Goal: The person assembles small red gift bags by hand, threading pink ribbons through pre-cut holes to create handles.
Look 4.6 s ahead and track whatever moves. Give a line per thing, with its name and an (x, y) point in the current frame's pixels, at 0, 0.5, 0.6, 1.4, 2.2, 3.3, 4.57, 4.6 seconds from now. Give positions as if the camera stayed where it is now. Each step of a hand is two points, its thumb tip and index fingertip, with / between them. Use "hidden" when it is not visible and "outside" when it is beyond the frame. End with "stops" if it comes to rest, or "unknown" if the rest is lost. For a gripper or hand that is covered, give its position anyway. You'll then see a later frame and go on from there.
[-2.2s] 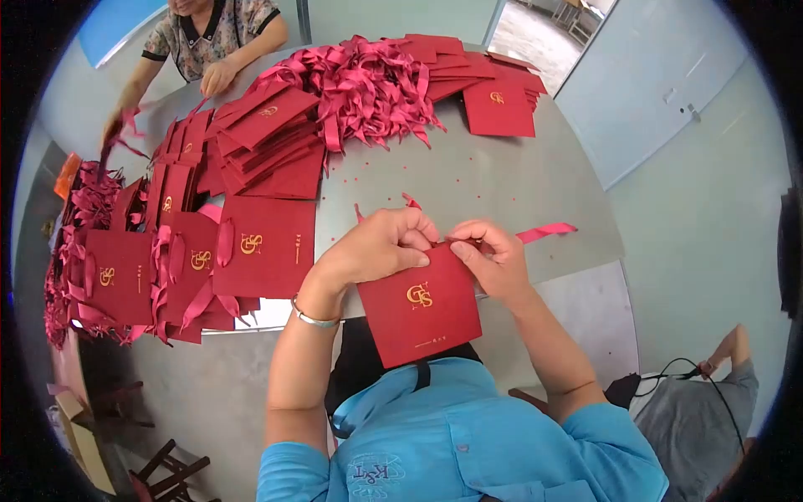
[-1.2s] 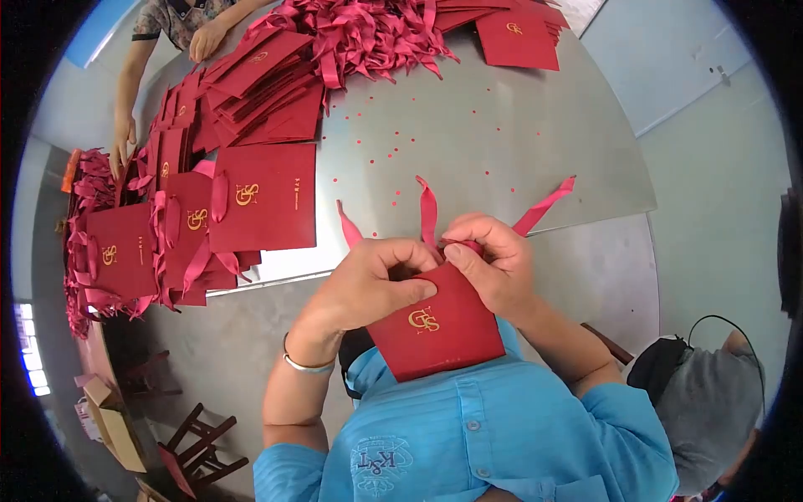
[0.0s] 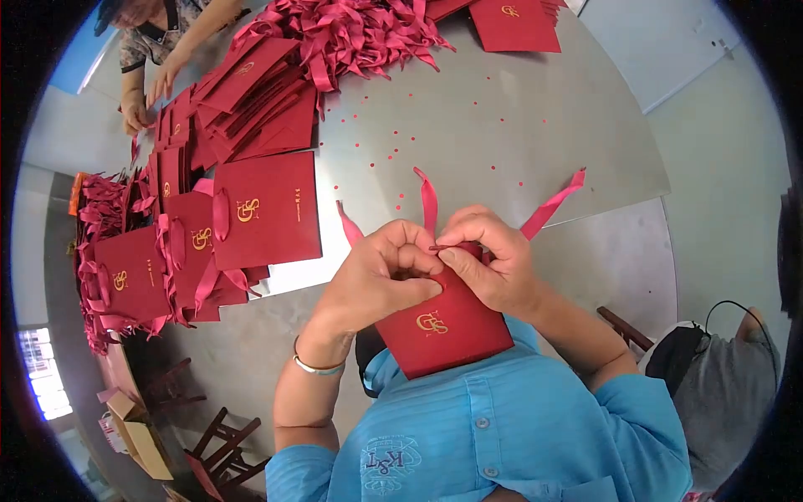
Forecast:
pink satin ribbon: (537, 220) (536, 217) (532, 222) (533, 225) (536, 229) (485, 277) (451, 269) (450, 271)
left hand: (436, 287)/(431, 253) (442, 282)/(431, 280) (443, 285)/(432, 278) (441, 292)/(441, 274) (435, 286)/(442, 273) (443, 286)/(431, 263) (432, 276)/(424, 262) (431, 276)/(424, 262)
right hand: (446, 252)/(446, 240) (486, 267)/(482, 263) (474, 278)/(469, 278) (481, 280)/(479, 289) (459, 278)/(470, 286) (440, 251)/(428, 244) (431, 256)/(418, 246) (431, 256)/(418, 246)

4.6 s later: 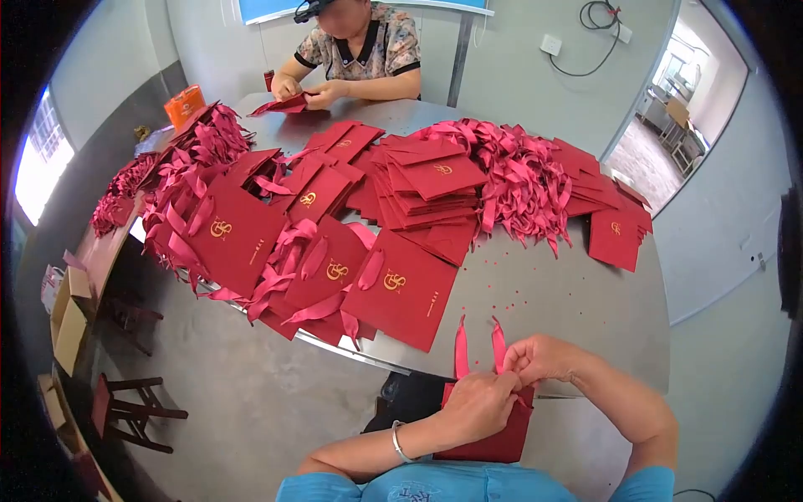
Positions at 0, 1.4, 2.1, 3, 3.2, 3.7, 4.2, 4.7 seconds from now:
pink satin ribbon: (521, 400) (507, 357) (504, 360) (519, 352) stops
right hand: (513, 386)/(506, 376) (510, 316)/(507, 310) (502, 340)/(499, 333) (527, 317)/(522, 314) (530, 313)/(528, 312) (525, 314)/(537, 318) (526, 323)/(535, 327) (528, 329)/(534, 331)

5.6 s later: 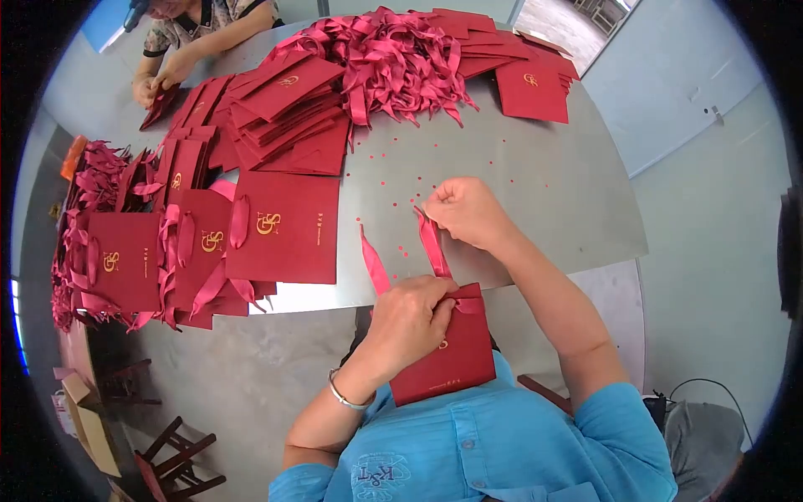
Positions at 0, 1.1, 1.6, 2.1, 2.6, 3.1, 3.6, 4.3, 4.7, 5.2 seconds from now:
red gift bag with gold logo and pink ribbon: (452, 345) (453, 349) (453, 348) (452, 350) (451, 351) (449, 351) (447, 353) (435, 346) (430, 344) (420, 350)
pink satin ribbon: (435, 251) (435, 252) (467, 302) (466, 305) (478, 306) (499, 309) (471, 315) (459, 299) (452, 292) (428, 266)
left hand: (449, 301)/(451, 289) (452, 303)/(455, 291) (441, 296)/(451, 286) (452, 299)/(452, 287) (449, 300)/(447, 290) (448, 300)/(446, 295) (445, 301)/(447, 287) (394, 303)/(413, 290) (383, 327)/(404, 309) (384, 324)/(396, 299)
right hand: (430, 208)/(435, 217) (425, 202)/(432, 205) (487, 307)/(488, 278) (482, 314)/(485, 288) (500, 323)/(487, 317) (548, 347)/(523, 327) (488, 308)/(481, 296) (468, 293)/(463, 289) (465, 296)/(462, 288) (425, 302)/(425, 298)

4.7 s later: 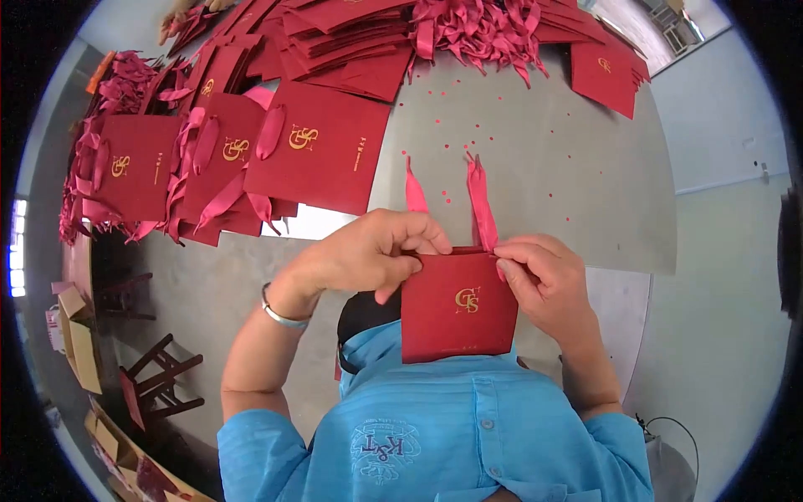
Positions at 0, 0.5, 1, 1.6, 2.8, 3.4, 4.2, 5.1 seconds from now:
red gift bag with gold logo and pink ribbon: (458, 305) (447, 309) (448, 311) (446, 313) (436, 317) (429, 322) (464, 315) (488, 316)
pink satin ribbon: (494, 254) (477, 219) (475, 218) (473, 224) (472, 297) (474, 228) (498, 287) (510, 318)
left hand: (412, 275)/(438, 260) (413, 272)/(432, 247) (420, 279)/(427, 253) (430, 288)/(436, 265) (425, 278)/(438, 270) (426, 273)/(439, 268) (432, 275)/(446, 264) (451, 293)/(449, 278)
right hand: (506, 261)/(507, 252) (464, 258)/(467, 253) (460, 260)/(462, 255) (464, 265)/(464, 260) (456, 282)/(456, 285) (449, 279)/(453, 280) (466, 237)/(450, 228) (473, 280)/(428, 261)

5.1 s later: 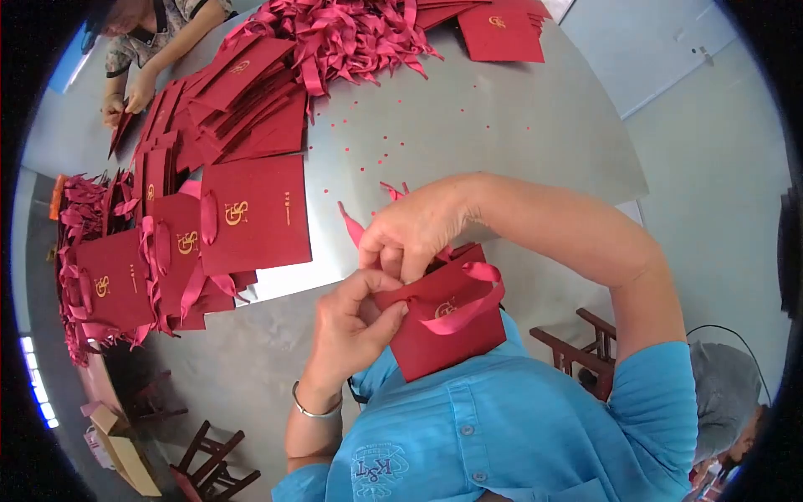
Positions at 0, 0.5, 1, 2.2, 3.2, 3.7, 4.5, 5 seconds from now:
red gift bag with gold logo and pink ribbon: (445, 314) (442, 313) (440, 316) (444, 313) (443, 311) (409, 301) (86, 285) (110, 277)
pink satin ribbon: (470, 307) (458, 318) (443, 315) (428, 272) (434, 286) (392, 285) (45, 302) (68, 288)
left hand: (403, 304)/(395, 291) (395, 302)/(391, 288) (388, 301)/(383, 284) (402, 301)/(399, 291) (399, 303)/(398, 281) (346, 306)/(350, 289) (52, 318)/(56, 318) (68, 308)/(53, 321)
right hand: (419, 285)/(376, 282) (407, 278)/(380, 272) (398, 267)/(378, 257) (355, 190)/(354, 185) (465, 248)/(460, 259) (447, 206)/(422, 198) (440, 191)/(429, 186) (442, 189)/(432, 187)

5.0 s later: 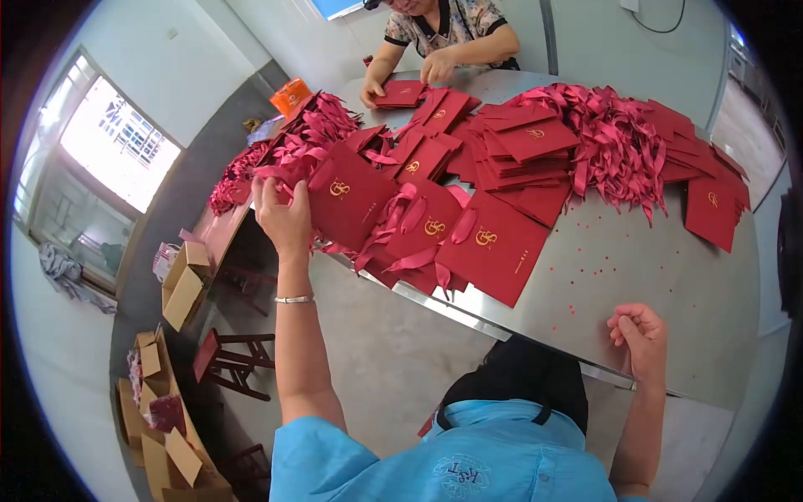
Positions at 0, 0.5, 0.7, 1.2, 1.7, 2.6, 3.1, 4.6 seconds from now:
small stack of flat red gift bags: (711, 211) (711, 211) (711, 211) (711, 208) (705, 241) (664, 280) (666, 283) (637, 270)
left hand: (297, 181)/(272, 175) (560, 278)/(569, 269) (629, 271)/(630, 259) (626, 256)/(621, 248) (640, 239)/(636, 236) (650, 270)/(668, 248) (652, 262)/(665, 250) (649, 286)/(651, 276)
right hand: (623, 317)/(619, 312) (617, 318)/(613, 312) (632, 307)/(627, 299) (684, 217)/(708, 189) (665, 247)/(681, 239) (669, 276)/(692, 249) (675, 294)/(706, 266) (679, 264)/(663, 254)

